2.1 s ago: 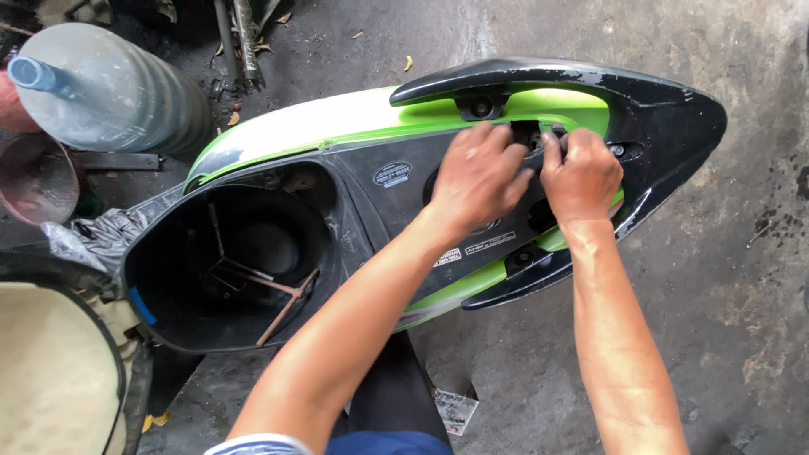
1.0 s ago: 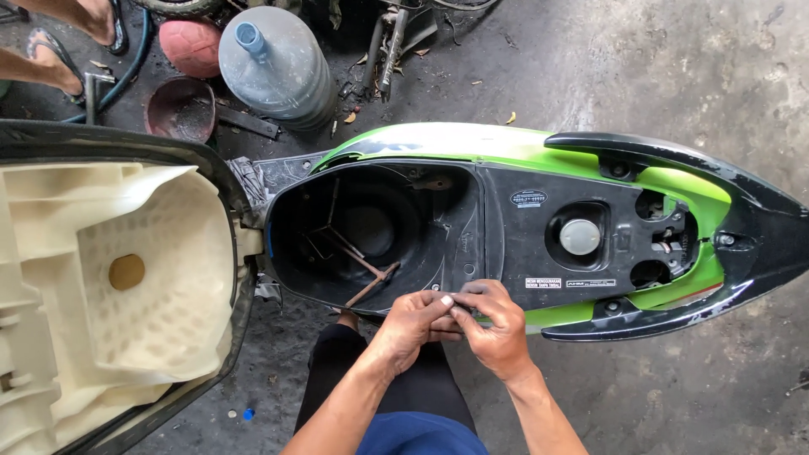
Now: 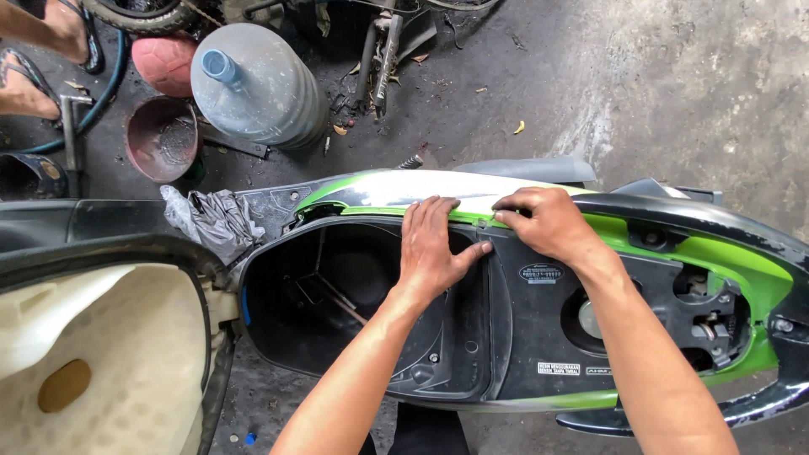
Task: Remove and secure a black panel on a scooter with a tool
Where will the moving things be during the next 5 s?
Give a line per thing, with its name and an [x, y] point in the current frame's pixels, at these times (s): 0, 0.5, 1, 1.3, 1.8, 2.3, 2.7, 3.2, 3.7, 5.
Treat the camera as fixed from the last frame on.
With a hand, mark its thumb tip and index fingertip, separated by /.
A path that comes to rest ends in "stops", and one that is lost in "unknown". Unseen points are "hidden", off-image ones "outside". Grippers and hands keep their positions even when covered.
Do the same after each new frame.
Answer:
left hand: [488, 250]/[454, 203] [489, 252]/[457, 203] [489, 250]/[458, 204] [488, 251]/[458, 204] [489, 252]/[459, 205] [486, 251]/[458, 216] stops
right hand: [499, 214]/[494, 205] [486, 214]/[481, 213] [486, 221]/[485, 219] [486, 220]/[487, 216] [480, 220]/[478, 216] [480, 223]/[486, 220] [475, 222]/[485, 221] [486, 225]/[477, 221] [494, 222]/[474, 221] [475, 216]/[483, 213]

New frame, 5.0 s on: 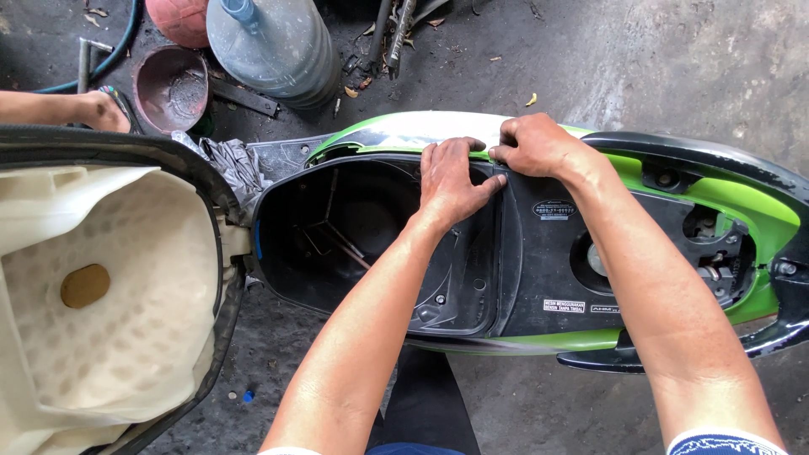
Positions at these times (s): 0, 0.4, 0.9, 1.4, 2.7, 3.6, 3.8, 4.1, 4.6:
rusty T-handle wrench: [358, 258] [358, 258] [358, 258] [358, 258] [370, 270] [371, 271] [370, 271] [371, 272] [378, 272]
left hand: [502, 181]/[479, 150] [491, 187]/[464, 152] [341, 344]/[335, 343] [345, 272]/[334, 277] [370, 300]/[363, 300] [369, 299]/[366, 297] [369, 300]/[366, 296] [369, 301]/[367, 297] [387, 299]/[382, 302]
right hand: [494, 152]/[501, 152] [486, 148]/[501, 154] [500, 158]/[514, 149] [498, 156]/[512, 161] [491, 150]/[517, 158] [498, 157]/[500, 153] stops

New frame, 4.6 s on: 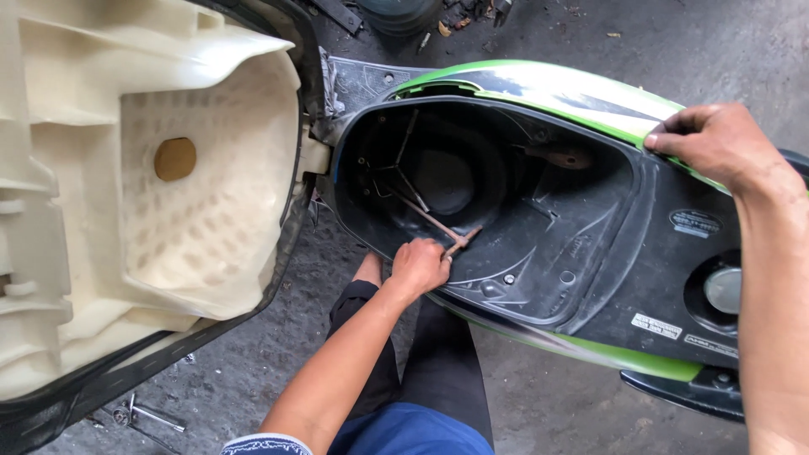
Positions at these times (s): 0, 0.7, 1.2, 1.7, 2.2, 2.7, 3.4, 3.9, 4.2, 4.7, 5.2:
left hand: [448, 259]/[439, 260] [369, 153]/[370, 156] [377, 154]/[373, 161] [472, 183]/[482, 184] [521, 205]/[525, 200] [660, 151]/[663, 147] [658, 151]/[659, 149] [653, 153]/[654, 150] [647, 159]/[651, 153] [640, 162]/[645, 153] [647, 160]/[654, 151]
right hand: [646, 142]/[651, 141] [648, 141]/[651, 139] [669, 136]/[662, 135] [672, 136]/[673, 127] [675, 142]/[679, 123] [670, 136]/[667, 126] [660, 126]/[664, 126] [656, 133]/[662, 130] [653, 135]/[655, 134] [649, 135]/[651, 133] [665, 134]/[655, 133]

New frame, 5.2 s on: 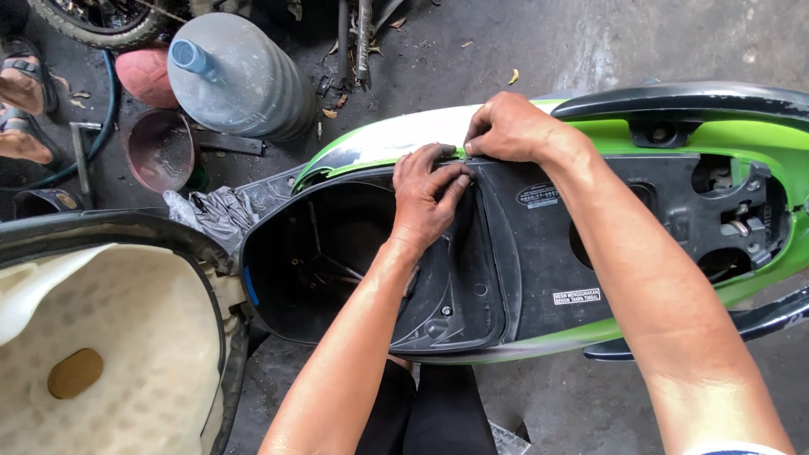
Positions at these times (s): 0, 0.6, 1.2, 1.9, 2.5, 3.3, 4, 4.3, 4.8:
left hand: [466, 177]/[467, 168] [467, 179]/[469, 171] [466, 182]/[466, 175] [464, 184]/[464, 177] [464, 182]/[464, 174] [465, 180]/[462, 173] [465, 333]/[466, 334] [485, 347]/[481, 344] [506, 339]/[478, 319]
right hand: [471, 149]/[467, 150] [471, 151]/[472, 152] [469, 154]/[470, 153] [467, 151]/[466, 147] [463, 151]/[468, 147] [459, 151]/[475, 146] [474, 368]/[477, 363] [506, 385]/[508, 381] [497, 352]/[503, 346]

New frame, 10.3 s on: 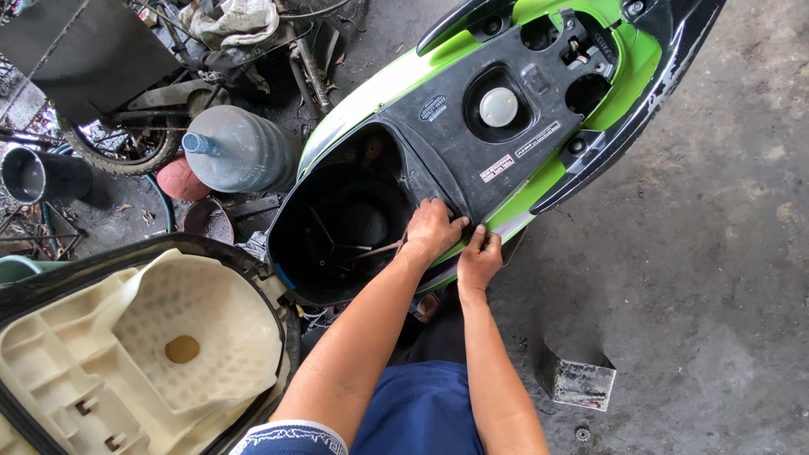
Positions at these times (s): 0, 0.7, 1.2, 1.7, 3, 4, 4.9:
left hand: [470, 221]/[446, 218] [481, 204]/[445, 215] [478, 212]/[450, 215] [477, 211]/[450, 214] [478, 211]/[451, 215] [472, 206]/[443, 209] [470, 205]/[445, 211]
right hand: [484, 227]/[477, 237] [479, 237]/[478, 235] [480, 230]/[471, 242] [479, 232]/[476, 234] [477, 231]/[475, 238] [497, 220]/[499, 232] [571, 39]/[570, 23]

